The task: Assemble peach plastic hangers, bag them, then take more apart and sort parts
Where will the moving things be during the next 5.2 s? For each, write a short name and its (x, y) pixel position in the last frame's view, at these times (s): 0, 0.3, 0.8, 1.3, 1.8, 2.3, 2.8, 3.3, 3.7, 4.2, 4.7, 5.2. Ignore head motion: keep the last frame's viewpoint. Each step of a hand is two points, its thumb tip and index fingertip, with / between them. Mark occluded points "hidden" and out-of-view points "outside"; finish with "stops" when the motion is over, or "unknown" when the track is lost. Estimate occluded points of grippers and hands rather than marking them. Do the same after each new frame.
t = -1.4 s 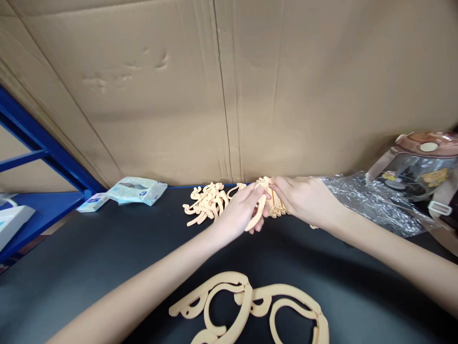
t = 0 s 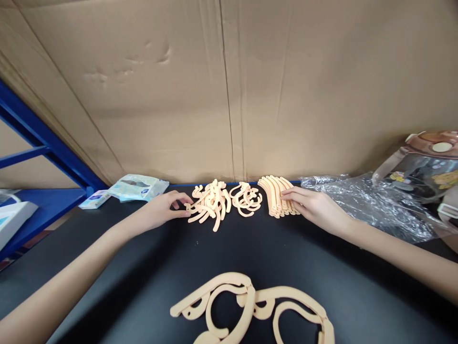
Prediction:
peach folding hanger: (229, 302) (229, 302) (229, 302) (229, 302) (246, 312) (286, 234) (319, 238) (362, 186) (346, 193) (247, 186) (243, 193) (245, 214)
peach hanger end piece: hidden hidden hidden hidden hidden hidden (248, 237) (226, 190) hidden hidden hidden hidden
left hand: (193, 212)/(193, 205) (194, 210)/(190, 211) (202, 183)/(196, 182) (228, 182)/(227, 177) (237, 172)/(240, 185) (245, 172)/(251, 184) (262, 190)/(263, 212) (228, 176)/(230, 183) (219, 173)/(214, 174) (248, 180)/(260, 183) (262, 201)/(256, 205) (268, 229)/(259, 230)
right hand: (294, 199)/(282, 200) (293, 202)/(283, 202) (299, 227)/(286, 226) (239, 302)/(245, 277) (231, 290)/(249, 271) (262, 183)/(280, 199) (278, 195)/(271, 203) (299, 159)/(294, 169) (309, 148)/(303, 154) (283, 178)/(283, 166) (276, 191)/(273, 184) (281, 204)/(274, 208)

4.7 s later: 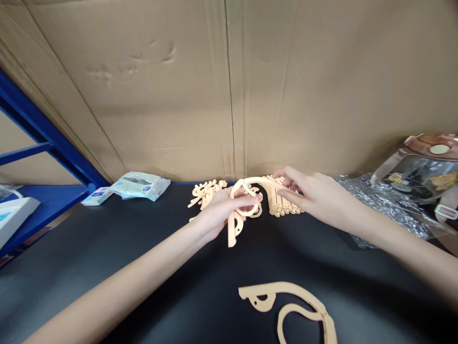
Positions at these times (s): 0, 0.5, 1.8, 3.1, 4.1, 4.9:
peach folding hanger: (245, 191) (246, 211) (238, 206) (236, 214) (252, 203) (250, 198)
left hand: (263, 199)/(257, 203) (269, 226)/(260, 227) (250, 181)/(253, 197) (255, 190)/(258, 201) (268, 182)/(271, 192) (263, 179)/(271, 189)
right hand: (277, 189)/(273, 182) (282, 203)/(274, 206) (292, 192)/(289, 197) (292, 167)/(286, 158) (289, 196)/(282, 193) (292, 191)/(284, 189)

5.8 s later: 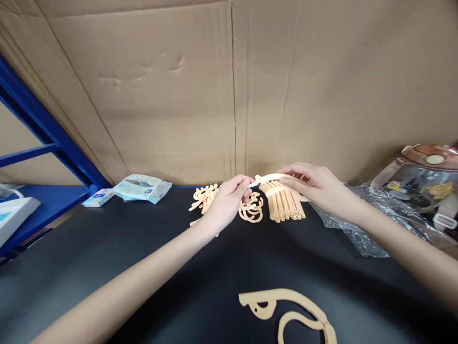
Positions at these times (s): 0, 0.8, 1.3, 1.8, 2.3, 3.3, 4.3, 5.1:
peach folding hanger: (272, 182) (343, 227) (353, 221) (262, 174) (266, 193) (330, 177) (293, 199) hidden
peach folding hanger: (298, 309) (298, 309) (298, 309) (298, 309) (298, 309) (298, 309) (298, 309) (302, 283)
peach hanger hook: hidden (286, 240) (242, 196) hidden hidden hidden hidden hidden
left hand: (251, 180)/(257, 187) (285, 214)/(286, 231) (243, 184)/(240, 184) (262, 183)/(266, 186) (266, 184)/(269, 204) (220, 176)/(217, 184) (252, 295)/(250, 259) (272, 243)/(266, 243)
right hand: (281, 177)/(274, 179) (282, 191)/(286, 202) (308, 159)/(305, 159) (288, 178)/(292, 170) (283, 193)/(285, 196) (312, 158)/(310, 164) (305, 203)/(294, 204) (280, 247)/(280, 250)

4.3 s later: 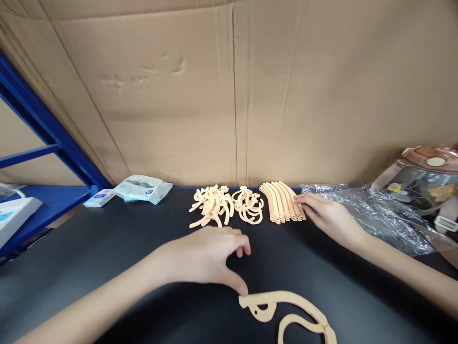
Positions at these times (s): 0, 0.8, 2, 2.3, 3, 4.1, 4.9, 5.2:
peach folding hanger: (298, 311) (303, 285) (380, 230) (293, 237) (248, 238) (237, 238) (254, 229) (254, 228)
peach hanger arm piece: hidden hidden hidden hidden hidden (284, 183) (286, 192) (281, 192)
left hand: (252, 298)/(250, 261) (273, 245)/(267, 244) (219, 179)/(219, 190) (219, 181)/(221, 184) (271, 225)/(271, 240) (257, 213)/(273, 223) (260, 201)/(253, 206) (257, 194)/(255, 199)
right hand: (305, 205)/(295, 205) (280, 249)/(280, 252) (303, 182)/(313, 202) (306, 179)/(306, 183) (278, 228)/(287, 235) (288, 181)/(281, 181) (255, 235)/(245, 239) (289, 194)/(274, 195)

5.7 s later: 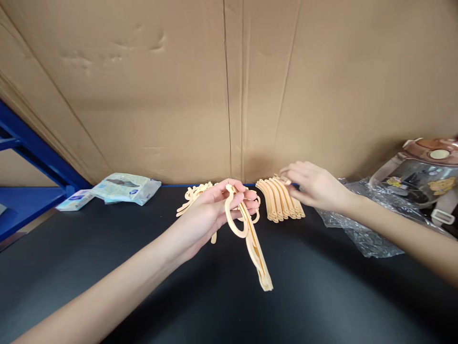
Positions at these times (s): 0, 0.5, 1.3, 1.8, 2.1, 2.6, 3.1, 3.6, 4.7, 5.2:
peach folding hanger: (248, 232) (250, 235) (248, 235) (258, 211) (268, 198) (320, 241) (350, 244) (282, 217) (266, 196) (312, 174)
peach hanger arm piece: (286, 183) (279, 182) (276, 183) hidden hidden hidden hidden hidden hidden hidden
peach hanger hook: hidden hidden hidden hidden hidden (254, 247) (237, 195) hidden hidden hidden
left hand: (248, 192)/(246, 197) (249, 194)/(246, 197) (253, 197)/(257, 200) (255, 198)/(265, 189) (247, 189)/(250, 204) (265, 209)/(258, 233) (241, 193)/(242, 199) (246, 175)/(237, 171) (263, 195)/(252, 214) (222, 179)/(214, 186)
right hand: (287, 184)/(282, 185) (280, 182)/(274, 180) (272, 182)/(272, 182) (256, 207)/(259, 226) (273, 189)/(270, 193) (280, 206)/(268, 212) (291, 166)/(283, 179) (302, 166)/(300, 157) (284, 199)/(276, 204) (297, 157)/(294, 166)

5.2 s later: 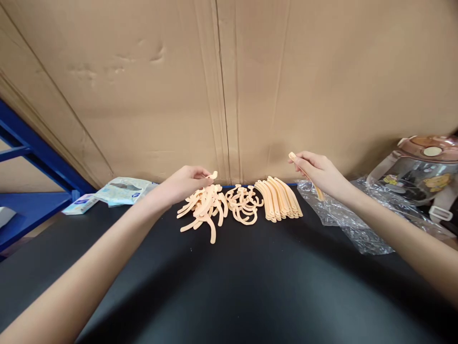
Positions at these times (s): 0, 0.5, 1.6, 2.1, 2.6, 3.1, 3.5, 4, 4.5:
peach folding hanger: (308, 174) (290, 180) hidden hidden hidden hidden hidden hidden hidden
peach hanger end piece: (211, 183) (201, 195) hidden hidden hidden hidden hidden hidden hidden
left hand: (220, 181)/(213, 188) (206, 188)/(201, 188) (267, 268)/(273, 250) (293, 232)/(289, 210) (296, 221)/(289, 199) (296, 222)/(286, 197) (285, 220)/(275, 192) (285, 222)/(279, 191) (290, 242)/(281, 206)
right hand: (293, 157)/(290, 166) (292, 180)/(289, 182) (294, 209)/(286, 201) (294, 215)/(285, 199) (294, 216)/(284, 199) (295, 215)/(285, 198) (294, 214)/(290, 195) (294, 214)/(290, 196) (298, 213)/(288, 195)

